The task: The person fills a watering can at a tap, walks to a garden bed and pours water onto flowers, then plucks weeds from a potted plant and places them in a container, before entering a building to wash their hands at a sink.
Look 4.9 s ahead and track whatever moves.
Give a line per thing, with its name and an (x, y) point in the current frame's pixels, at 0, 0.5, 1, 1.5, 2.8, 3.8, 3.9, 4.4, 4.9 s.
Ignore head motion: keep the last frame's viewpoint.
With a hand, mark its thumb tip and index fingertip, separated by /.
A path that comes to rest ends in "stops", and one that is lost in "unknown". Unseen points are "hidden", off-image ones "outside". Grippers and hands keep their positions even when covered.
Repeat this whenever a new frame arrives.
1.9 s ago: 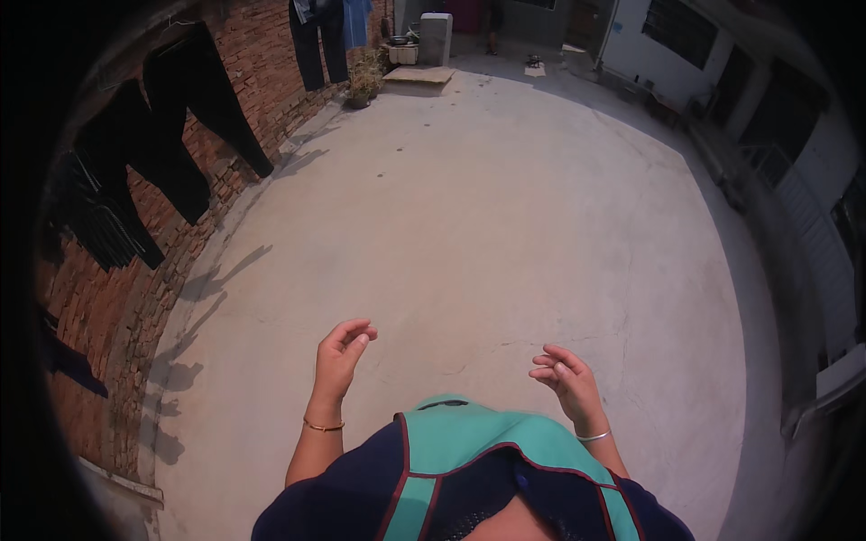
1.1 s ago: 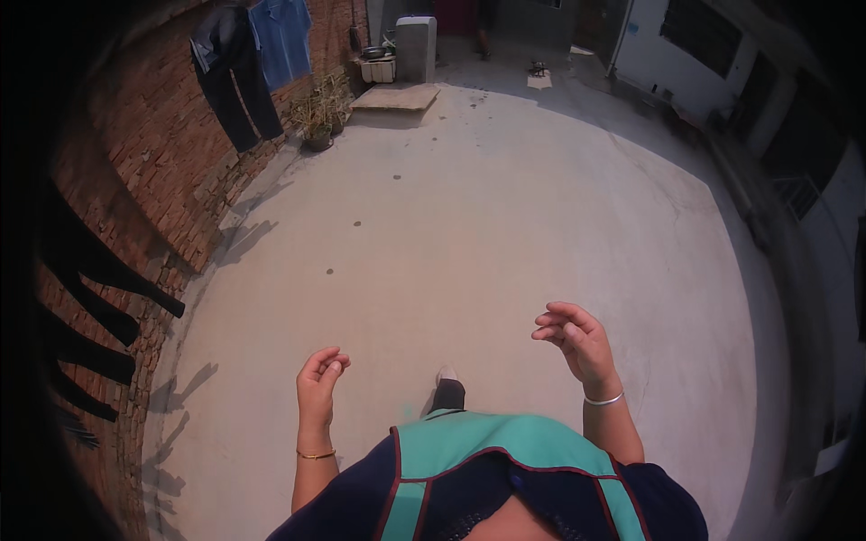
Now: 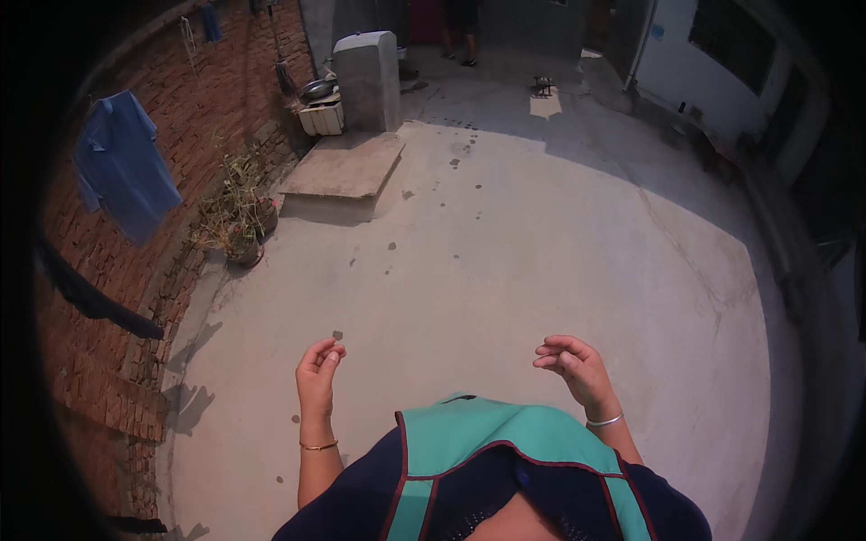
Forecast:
beige rubber hose: hidden hidden hidden hidden (374, 55) (363, 105) (362, 103) (361, 60) (360, 60)
left hand: (334, 358)/(333, 344) (469, 148)/(471, 144) (408, 94)/(406, 93) (436, 58)/(437, 57) (382, 54)/(380, 55) (360, 110)/(361, 111) (360, 108)/(361, 108) (355, 60)/(354, 61) (354, 65)/(355, 64)
right hand: (563, 355)/(549, 342) (571, 162)/(564, 162) (485, 76)/(481, 79) (482, 52)/(478, 54) (387, 46)/(385, 48) (367, 98)/(365, 98) (366, 97)/(363, 97) (366, 56)/(367, 58) (361, 53)/(363, 54)

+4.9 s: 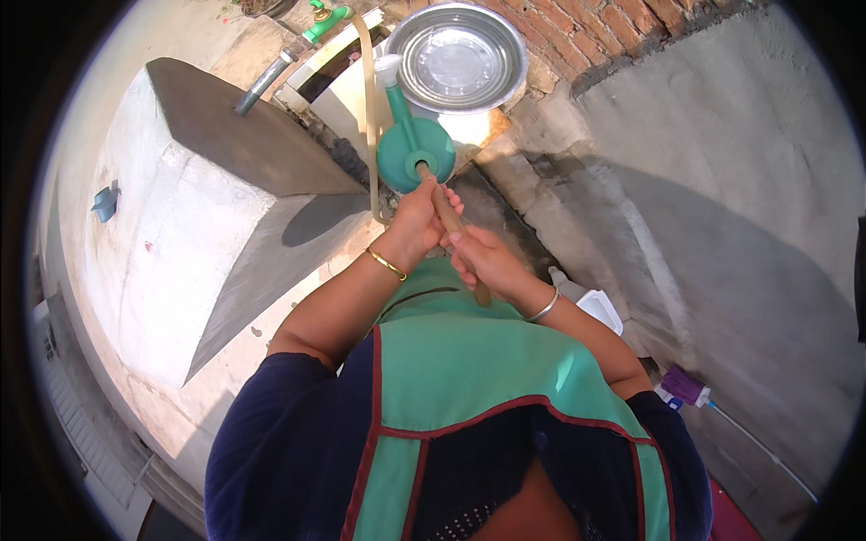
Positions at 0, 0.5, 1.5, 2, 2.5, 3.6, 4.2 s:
beige rubber hose: (448, 216) (459, 215) (401, 113) (401, 113) (408, 121) (459, 153) (461, 175)
left hand: (431, 176)/(445, 185) (413, 150)/(439, 166) (362, 60)/(373, 54) (364, 58)/(376, 52) (367, 61)/(380, 57) (434, 150)/(435, 141) (447, 161)/(459, 164)
right hand: (453, 236)/(446, 248) (420, 154)/(420, 176) (321, 14)/(328, 8) (322, 6)/(323, 8) (339, 9)/(333, 15) (466, 169)/(465, 142) (463, 194)/(459, 167)

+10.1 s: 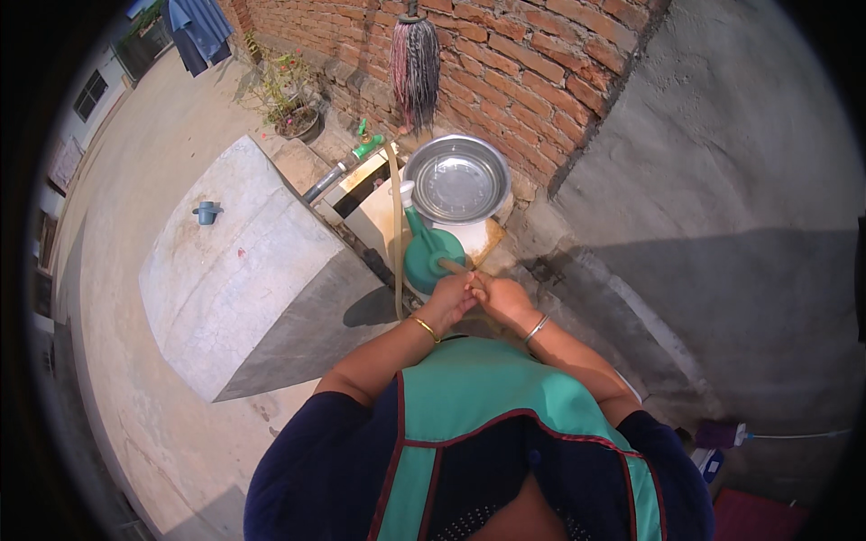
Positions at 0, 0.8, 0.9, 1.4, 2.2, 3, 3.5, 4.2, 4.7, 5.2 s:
beige rubber hose: (463, 270) (463, 273) (462, 273) (466, 273) (483, 251) (479, 284) (469, 280) (476, 262) (468, 268) (511, 268)
left hand: (471, 272)/(476, 278) (471, 273)/(475, 277) (471, 273)/(475, 277) (419, 195)/(419, 196) (383, 119)/(382, 119) (368, 129)/(362, 129) (363, 129)/(361, 125) (375, 131)/(377, 125) (373, 137)/(375, 133) (373, 134)/(371, 131)
right hand: (476, 292)/(474, 276) (475, 292)/(475, 275) (476, 292)/(475, 275) (475, 287)/(477, 269) (484, 261)/(481, 249) (485, 289)/(484, 275) (474, 282)/(472, 266) (467, 258)/(465, 247) (461, 259)/(446, 257) (518, 266)/(520, 250)

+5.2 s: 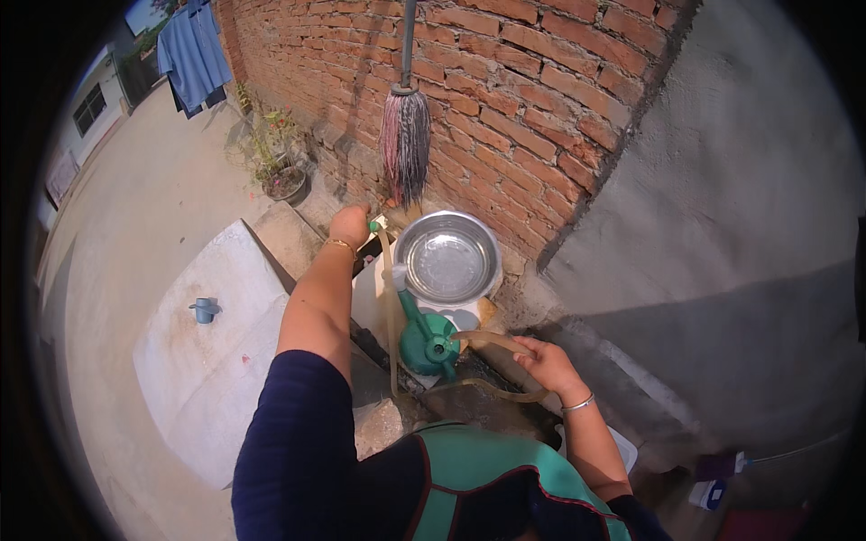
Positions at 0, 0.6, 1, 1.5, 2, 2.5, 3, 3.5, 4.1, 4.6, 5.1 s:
green watering can: (429, 342) (429, 342) (429, 342) (429, 342) (429, 342) (429, 342) (426, 348) (482, 396) (410, 508) (181, 507) (106, 428)
beige rubber hose: (503, 342) (478, 399) (478, 399) (478, 399) (478, 399) (478, 399) (478, 399) (478, 399) (478, 399) hidden hidden
small blue cap: (204, 310) (204, 310) (205, 306) (402, 299) (435, 354) (435, 351) (443, 354) (512, 414) (317, 499) (187, 514) (104, 433)
left hand: (369, 218)/(366, 214) (405, 210)/(395, 193) (204, 324)/(191, 305) (400, 331)/(394, 307) (430, 361)/(426, 350) (430, 372)/(425, 360) (425, 398)/(425, 388) (418, 448)/(418, 438) outside (198, 535)/(201, 531) (106, 446)/(111, 453)
right hand: (517, 356)/(518, 339) (520, 316)/(521, 299) (212, 287)/(213, 283) (406, 313)/(393, 291) (442, 351)/(431, 346) (442, 353)/(433, 343) (415, 323)/(421, 331) (478, 385)/(485, 388) (399, 503)/(408, 501) (166, 490)/(169, 491) (96, 414)/(98, 414)

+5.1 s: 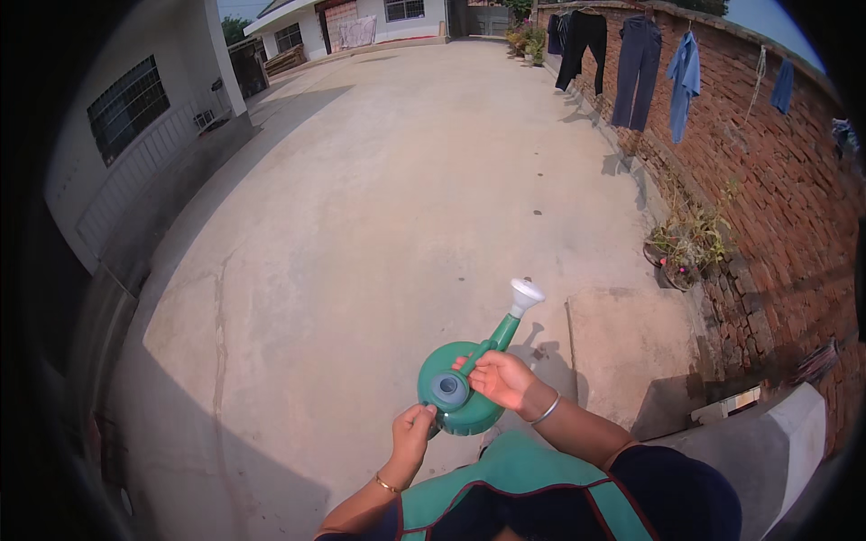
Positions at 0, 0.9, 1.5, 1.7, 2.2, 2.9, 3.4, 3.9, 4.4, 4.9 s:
green watering can: (461, 385) (449, 95) (448, 64) (447, 57) (447, 49) (449, 41) (456, 38) (465, 36) (469, 34) (473, 34)
small blue cap: (449, 390) (444, 106) (444, 72) (445, 64) (445, 54) (448, 46) (455, 42) (464, 39) (468, 36) (472, 36)
left hand: (431, 409)/(433, 426) (434, 112)/(433, 117) (436, 76)/(437, 78) (439, 67)/(438, 70) (440, 57)/(440, 59) (444, 48)/(444, 49) (452, 43)/(451, 45) (461, 41)/(460, 42) (466, 39)/(465, 39) (469, 37)/(469, 38)
right hand: (479, 361)/(468, 357) (457, 100)/(454, 101) (454, 68)/(451, 69) (453, 60)/(450, 62) (451, 51)/(449, 53) (453, 43)/(451, 44) (459, 40)/(458, 40) (467, 37)/(467, 38) (471, 34)/(471, 35) (474, 35)/(474, 36)

